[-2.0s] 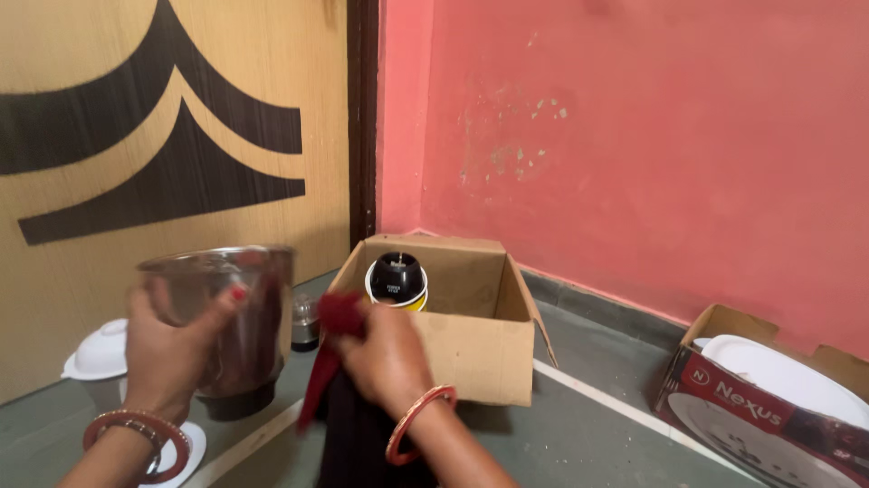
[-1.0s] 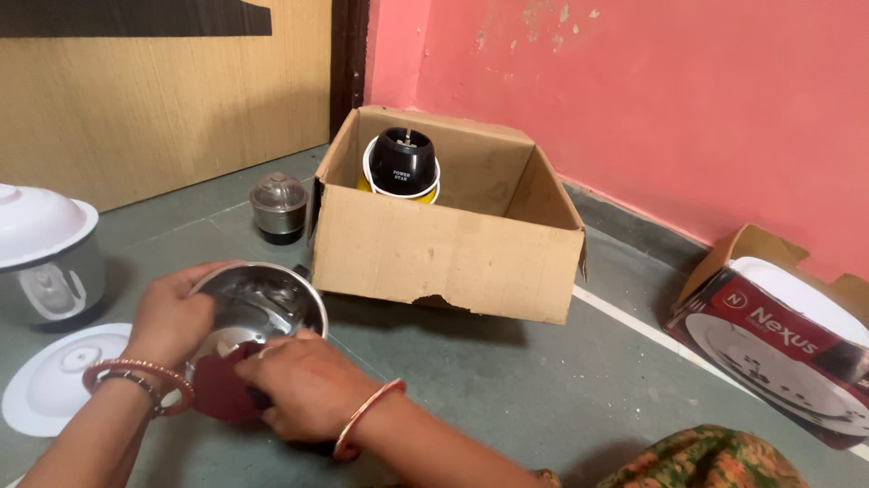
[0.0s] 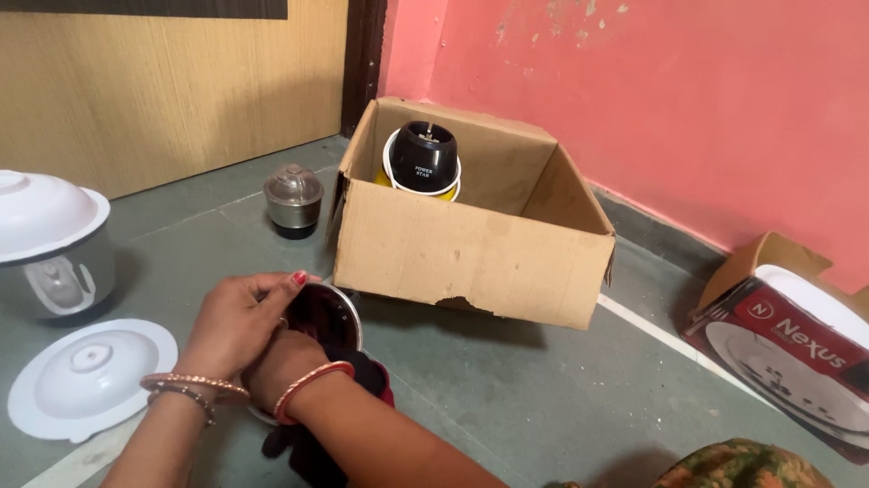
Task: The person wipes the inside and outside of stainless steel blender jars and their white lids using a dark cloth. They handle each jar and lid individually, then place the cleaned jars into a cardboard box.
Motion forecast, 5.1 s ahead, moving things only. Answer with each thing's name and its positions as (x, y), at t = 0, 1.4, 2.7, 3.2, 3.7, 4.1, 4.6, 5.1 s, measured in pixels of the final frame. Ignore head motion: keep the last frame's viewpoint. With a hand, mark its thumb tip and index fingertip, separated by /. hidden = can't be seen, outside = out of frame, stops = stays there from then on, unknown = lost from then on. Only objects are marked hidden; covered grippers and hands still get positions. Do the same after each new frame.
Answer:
steel blender jar with black handle: (310, 332) (262, 327) (250, 317) (231, 312) (198, 334) (204, 309) (214, 355) (212, 381)
maroon and black cloth: (333, 380) (258, 357) (256, 392) (182, 300) (212, 312) (251, 370) (255, 330) (278, 360)
left hand: (299, 282)/(302, 296) (224, 273)/(248, 280) (208, 262)/(220, 264) (163, 291)/(168, 279) (167, 283)/(166, 272) (152, 284)/(152, 277) (180, 311)/(176, 292) (190, 336)/(193, 286)
right hand: (245, 379)/(252, 368) (251, 344)/(253, 329) (206, 372)/(223, 360) (189, 279)/(173, 232) (218, 274)/(208, 237) (278, 310)/(292, 284) (239, 286)/(225, 265) (266, 313)/(254, 288)

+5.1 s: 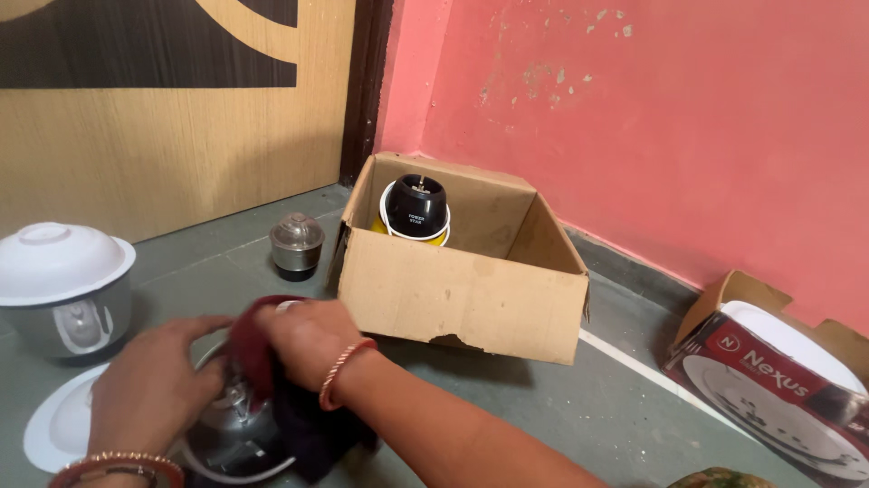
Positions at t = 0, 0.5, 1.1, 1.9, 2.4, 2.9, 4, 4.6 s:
steel blender jar with black handle: (234, 413) (210, 392) (248, 371) (263, 369) (220, 347) (251, 376) (188, 344) (229, 336)
maroon and black cloth: (296, 393) (270, 414) (301, 388) (278, 391) (246, 377) (281, 331) (266, 325) (326, 354)
left hand: (216, 371)/(220, 324) (189, 359)/(198, 299) (204, 352)/(236, 313) (213, 349)/(237, 314) (169, 372)/(161, 324) (260, 358)/(222, 347) (105, 302)/(133, 325) (160, 298)/(191, 319)
right hand: (286, 348)/(276, 325) (278, 360)/(290, 331) (192, 428)/(196, 399) (224, 436)/(246, 423) (255, 418)/(218, 399) (297, 322)/(262, 313) (261, 340)/(275, 294) (295, 268)/(297, 283)

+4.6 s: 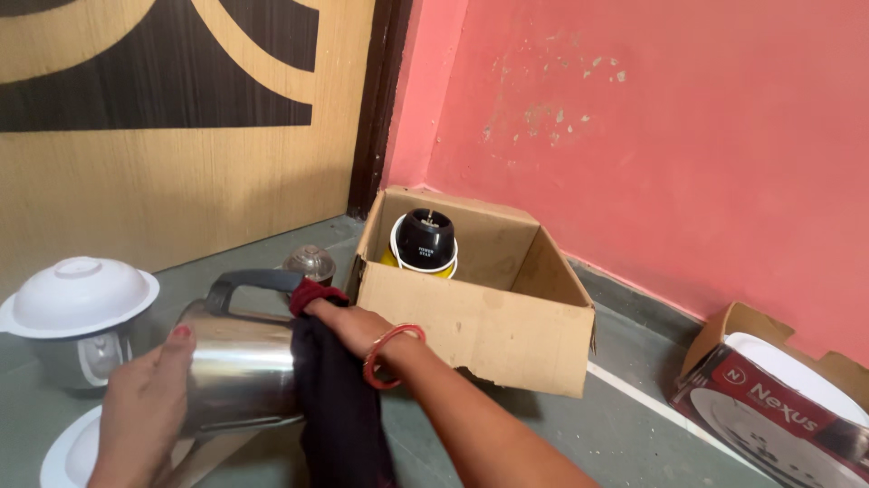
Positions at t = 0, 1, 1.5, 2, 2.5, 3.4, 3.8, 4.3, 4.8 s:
steel blender jar with black handle: (242, 369) (250, 379) (240, 401) (251, 413) (242, 411) (240, 403) (252, 377) (227, 369) (200, 372)
maroon and black cloth: (333, 386) (291, 363) (311, 371) (310, 392) (235, 413) (270, 377) (315, 387) (297, 391) (284, 386)
left hand: (181, 332)/(206, 352) (214, 330)/(246, 348) (202, 356)/(215, 378) (232, 354)/(219, 397) (226, 358)/(247, 367) (211, 344)/(227, 342) (223, 322)/(234, 349) (188, 334)/(219, 347) (135, 343)/(161, 361)
right hand: (307, 303)/(306, 317) (268, 417)/(285, 344) (274, 364)/(281, 334) (261, 335)/(305, 334) (268, 455)/(245, 410) (246, 317)/(266, 347) (268, 287)/(270, 319) (247, 307)/(262, 320) (306, 294)/(326, 332)

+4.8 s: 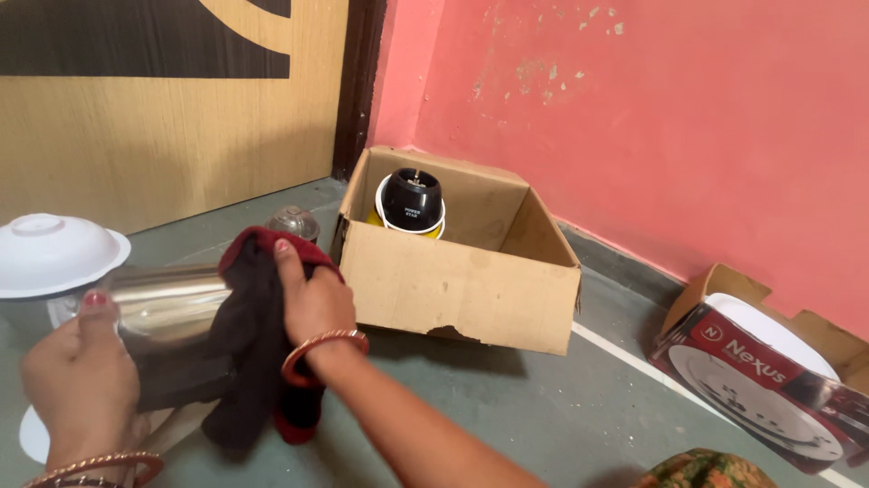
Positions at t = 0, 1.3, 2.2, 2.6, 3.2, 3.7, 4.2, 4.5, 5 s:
steel blender jar with black handle: (176, 325) (240, 301) (229, 311) stops
maroon and black cloth: (265, 339) (305, 411) (271, 429) (295, 425) (429, 407) (404, 361) (412, 426) (403, 410) (393, 399)
white domed jar lid: (38, 434) (38, 434) (38, 434) (131, 412) outside (553, 424) (530, 386) (498, 404) (463, 390)
left hand: (101, 292)/(132, 313) (266, 334)/(265, 314) (138, 400)/(3, 420) (116, 390)/(52, 406) (243, 308)/(191, 287) (307, 317)/(312, 354) (306, 357)/(316, 385) (317, 359)/(313, 391) (272, 348)/(280, 376)
right hand: (284, 246)/(308, 286) (280, 351)/(300, 347) (239, 384)/(264, 382) (283, 375)/(300, 375) (436, 332)/(441, 342) (362, 382)/(395, 378) (383, 338)/(361, 367) (351, 346)/(358, 379) (404, 327)/(386, 344)

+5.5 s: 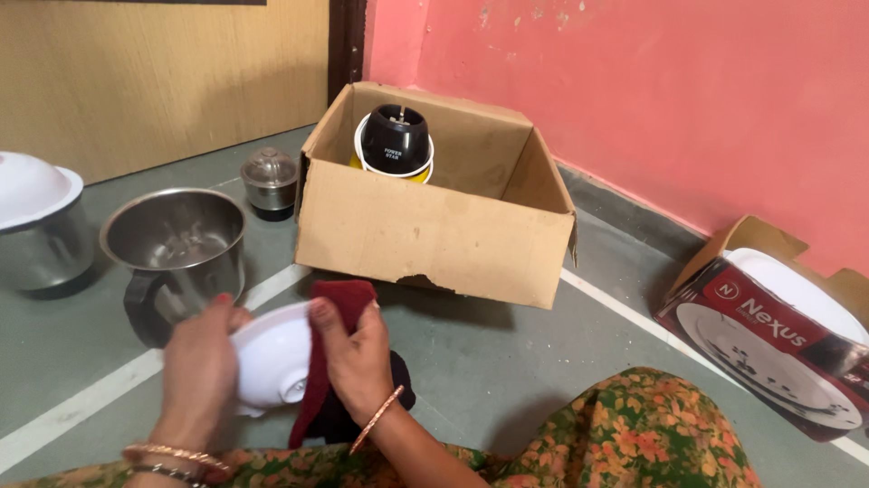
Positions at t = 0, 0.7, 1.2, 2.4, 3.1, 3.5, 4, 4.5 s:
maroon and black cloth: (339, 373) (330, 383) (334, 369) (347, 379) (326, 344) (328, 346) (297, 347) (273, 347)
white domed jar lid: (278, 359) (277, 372) (272, 369) (290, 344) (252, 342) (254, 348) (261, 343) (254, 331)
left hand: (216, 294)/(250, 316) (248, 297)/(265, 336) (258, 286)/(257, 337) (245, 277)/(262, 329) (210, 301)/(236, 319) (210, 308)/(228, 319) (184, 302)/(240, 315) (205, 282)/(245, 295)
right hand: (325, 304)/(323, 305) (282, 341)/(298, 337) (284, 341)/(316, 338) (351, 287)/(334, 307) (295, 373)/(272, 348) (287, 371)/(271, 346) (247, 385)/(276, 350) (224, 345)/(261, 330)

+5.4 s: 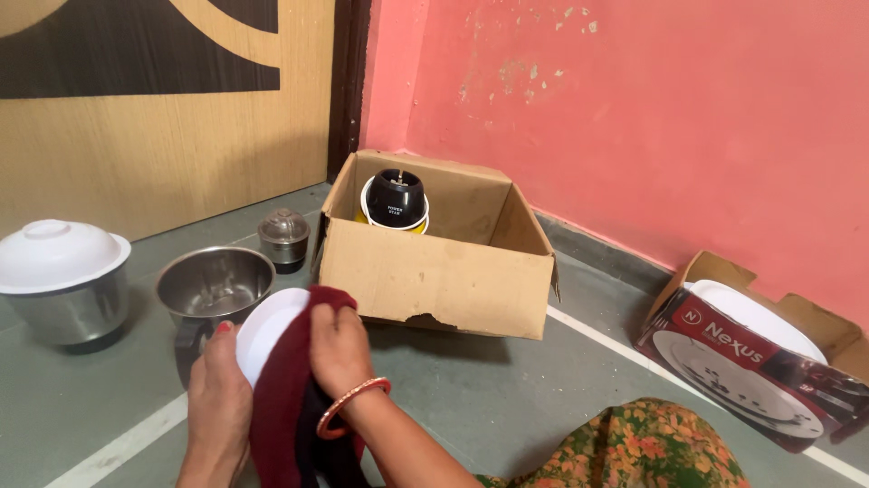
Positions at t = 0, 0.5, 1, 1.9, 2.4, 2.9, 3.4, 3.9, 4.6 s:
maroon and black cloth: (299, 400) (333, 388) (349, 400) (292, 370) (296, 411) (303, 421) (329, 389) (283, 405) (272, 406)
white domed jar lid: (276, 346) (279, 332) (261, 369) (268, 374) (265, 362) (266, 366) (252, 372) (229, 397) (233, 360)
left hand: (220, 324)/(261, 325) (206, 320)/(244, 341) (214, 334)/(245, 326) (211, 330)/(258, 325) (201, 331)/(253, 306) (180, 338)/(239, 314) (186, 347)/(232, 329) (202, 339)/(244, 340) (174, 328)/(220, 313)
right hand: (324, 302)/(326, 319) (340, 311)/(352, 320) (354, 377)/(333, 367) (268, 383)/(279, 363) (273, 353)/(287, 358) (264, 424)/(270, 405) (271, 301)/(284, 282) (238, 371)/(255, 323) (270, 338)/(307, 329)

